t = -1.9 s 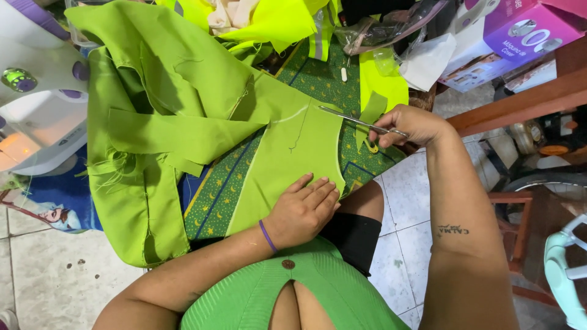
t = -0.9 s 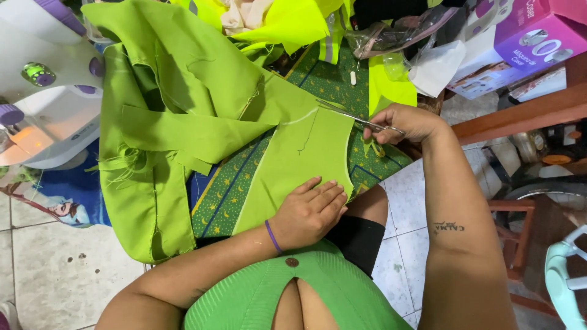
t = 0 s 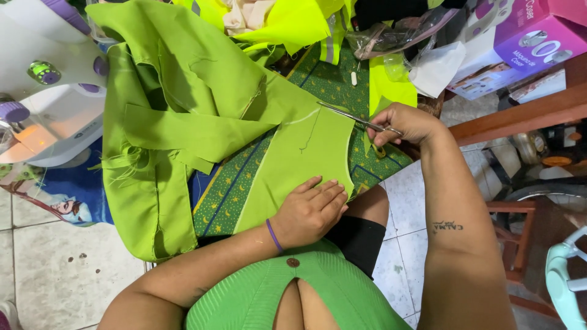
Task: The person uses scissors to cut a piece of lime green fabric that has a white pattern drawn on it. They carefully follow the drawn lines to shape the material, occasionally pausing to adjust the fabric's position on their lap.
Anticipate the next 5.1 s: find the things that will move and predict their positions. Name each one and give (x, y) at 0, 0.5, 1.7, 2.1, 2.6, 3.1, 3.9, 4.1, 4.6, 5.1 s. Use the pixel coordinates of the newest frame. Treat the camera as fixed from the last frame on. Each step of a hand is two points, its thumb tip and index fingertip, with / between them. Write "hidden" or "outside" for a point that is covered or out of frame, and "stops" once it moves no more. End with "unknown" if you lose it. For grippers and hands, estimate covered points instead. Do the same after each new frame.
metal scissors: (363, 121) (373, 115) (440, 83) (393, 119) (380, 212) (367, 243) (365, 209) stops
lime green fabric panel with white outline: (299, 165) (299, 165) (271, 163) (250, 170) (241, 168) (248, 173) (245, 168) stops
lime green fabric panel: (205, 62) (205, 62) (270, 75) (256, 82) stops
left hand: (347, 205)/(348, 195) (345, 211)/(347, 196) (212, 132)/(210, 109) (308, 208)/(314, 180) (325, 187)/(328, 177) (338, 212)/(336, 207) (338, 214)/(339, 208) stops
right hand: (373, 149)/(370, 139) (374, 152)/(378, 137) (391, 93)/(417, 100) (362, 145)/(380, 139) (364, 242)/(362, 216) (364, 280)/(353, 253) (372, 240)/(358, 221) (371, 238)/(360, 221) (371, 237)/(361, 223) (367, 239)/(362, 227)

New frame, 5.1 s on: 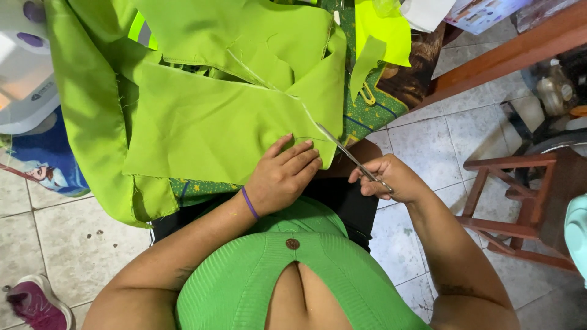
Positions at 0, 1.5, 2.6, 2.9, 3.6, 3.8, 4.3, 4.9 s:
metal scissors: (354, 160) (341, 155) (326, 142) (326, 142) (354, 146) (375, 123) (338, 83) (329, 81)
lime green fabric panel with white outline: (225, 126) (225, 126) (225, 126) (225, 126) (217, 125) (203, 104) (206, 107) (172, 181)
left hand: (317, 168)/(321, 160) (317, 170)/(321, 164) (316, 174)/(319, 168) (316, 175)/(319, 168) (298, 164)/(303, 154) (228, 113)/(236, 98) (128, 72)/(143, 66) (48, 207)/(114, 213)
right hand: (359, 194)/(354, 182) (340, 182)/(337, 173) (323, 177)/(321, 170) (321, 176)/(320, 169) (336, 174)/(344, 154) (357, 147)/(387, 122) (342, 125)/(356, 102) (199, 178)/(178, 152)

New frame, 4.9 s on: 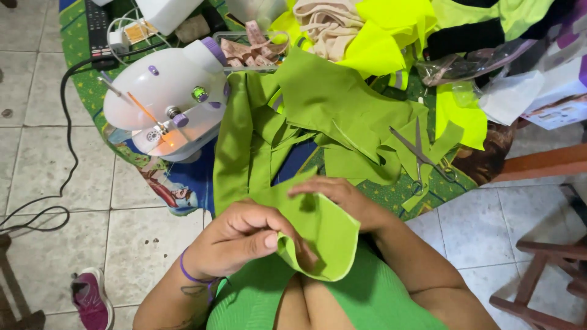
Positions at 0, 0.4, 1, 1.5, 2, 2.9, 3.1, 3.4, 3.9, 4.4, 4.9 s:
lime green fabric panel with white outline: (307, 225) (296, 168) (396, 116) (381, 130) (409, 145) (542, 241) stops
lime green fabric panel: (332, 99) (332, 99) (332, 99) (332, 99) (332, 99) (405, 236) (402, 236) (382, 187) (370, 177) (425, 170) (325, 171)
left hand: (280, 239)/(301, 248) (265, 105)/(272, 104) (345, 33)/(339, 55) (320, 93)/(309, 71) (311, 120)/(303, 104) (443, 150)/(427, 148) (423, 155)/(411, 151) (416, 161)/(406, 143) (360, 107)/(353, 98) (360, 73)/(383, 71) (268, 128)/(284, 127)
right hand: (306, 221)/(295, 197) (320, 196)/(326, 202) (434, 113)/(439, 109) (413, 132)/(426, 118) (456, 133)/(455, 122) (352, 266)/(377, 189) (427, 286)/(395, 197) (381, 202)/(382, 203) (451, 195)/(455, 184) (439, 256)/(452, 257) (311, 258)/(302, 244)

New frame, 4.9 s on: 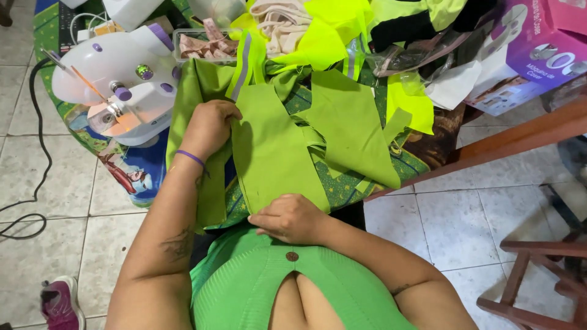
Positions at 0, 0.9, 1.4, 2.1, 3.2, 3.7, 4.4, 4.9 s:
metal scissors: hidden hidden (372, 133) (372, 133) (373, 123) (385, 104) (387, 126) (350, 149)
lime green fabric panel with white outline: (350, 126) (335, 108) (322, 141) (335, 143) (331, 145) stops
lime green fabric panel: (273, 151) (268, 149) (257, 136) (257, 136) (257, 136) (261, 148) stops
left hand: (224, 116)/(240, 115) (241, 103)/(245, 84) (290, 170)/(295, 145) (303, 165)/(298, 130) (287, 175)/(283, 145) (248, 204)/(232, 203) (243, 213)/(238, 209) (250, 216)/(248, 196)
right hand: (255, 232)/(249, 220) (331, 145)/(328, 142) (341, 165)/(351, 157) (375, 159)/(378, 153) (394, 139)/(392, 128) (432, 102)/(426, 97) (414, 135)/(422, 134) (387, 167)/(396, 147)

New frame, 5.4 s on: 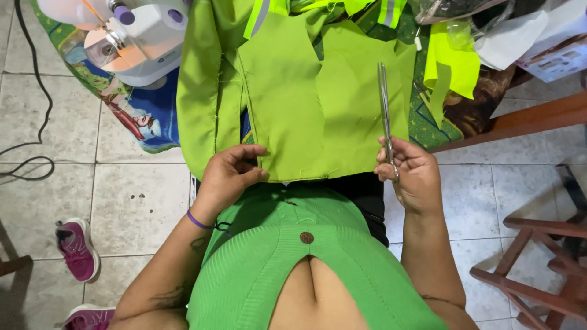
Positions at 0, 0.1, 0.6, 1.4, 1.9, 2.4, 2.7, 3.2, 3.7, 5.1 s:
metal scissors: (387, 133) (373, 137) (334, 166) (320, 193) (308, 179) (347, 142) (373, 137) (404, 131) (421, 122) hidden
lime green fabric panel with white outline: (360, 103) (360, 103) (360, 103) (360, 103) (360, 103) (360, 103) (360, 103) (360, 103) (360, 103) (417, 109)
lime green fabric panel: (284, 99) (283, 98) (283, 101) (284, 98) (283, 98) (283, 103) (283, 101) (283, 100) (282, 98) (363, 101)
left hand: (267, 175)/(265, 149) (267, 177)/(264, 147) (269, 167)/(262, 127) (270, 158)/(259, 133) (264, 150)/(258, 132) (254, 181)/(257, 159) (254, 180)/(257, 161) (258, 184)/(257, 161) (265, 176)/(260, 148) (330, 140)/(324, 115)
right hand: (377, 168)/(386, 139) (372, 173)/(379, 144) (355, 200)/(358, 168) (345, 228)/(338, 192) (333, 205)/(338, 176) (359, 180)/(377, 154) (372, 174)/(394, 151) (395, 161)/(419, 142) (415, 144)/(431, 144) (416, 147)/(428, 140)

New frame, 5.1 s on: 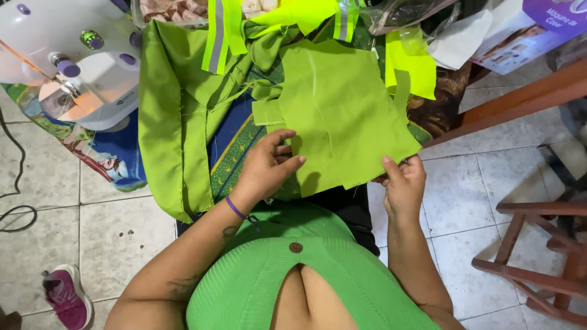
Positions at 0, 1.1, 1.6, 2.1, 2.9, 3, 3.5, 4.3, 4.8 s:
lime green fabric panel with white outline: (381, 119) (355, 112) (355, 112) (355, 112) (355, 112) (355, 112) (355, 112) (347, 114) (347, 118)
lime green fabric panel: (326, 119) (235, 113) (269, 162) (267, 151) (277, 134) (277, 135) (272, 127) stops
left hand: (299, 161)/(291, 137) (283, 162)/(302, 131) (284, 142)/(276, 107) (255, 88)/(237, 72) (262, 55)/(267, 49) (266, 56)/(264, 34) (286, 163)/(282, 132) (309, 195)/(320, 168) (307, 209)/(323, 174)
right hand: (386, 156)/(397, 147) (389, 169)/(416, 155) (358, 181)/(372, 166) (306, 215)/(302, 204) (320, 199)/(319, 185) (321, 200)/(319, 184) (355, 189)/(353, 166) (335, 187)/(331, 187) (398, 149)/(395, 141)

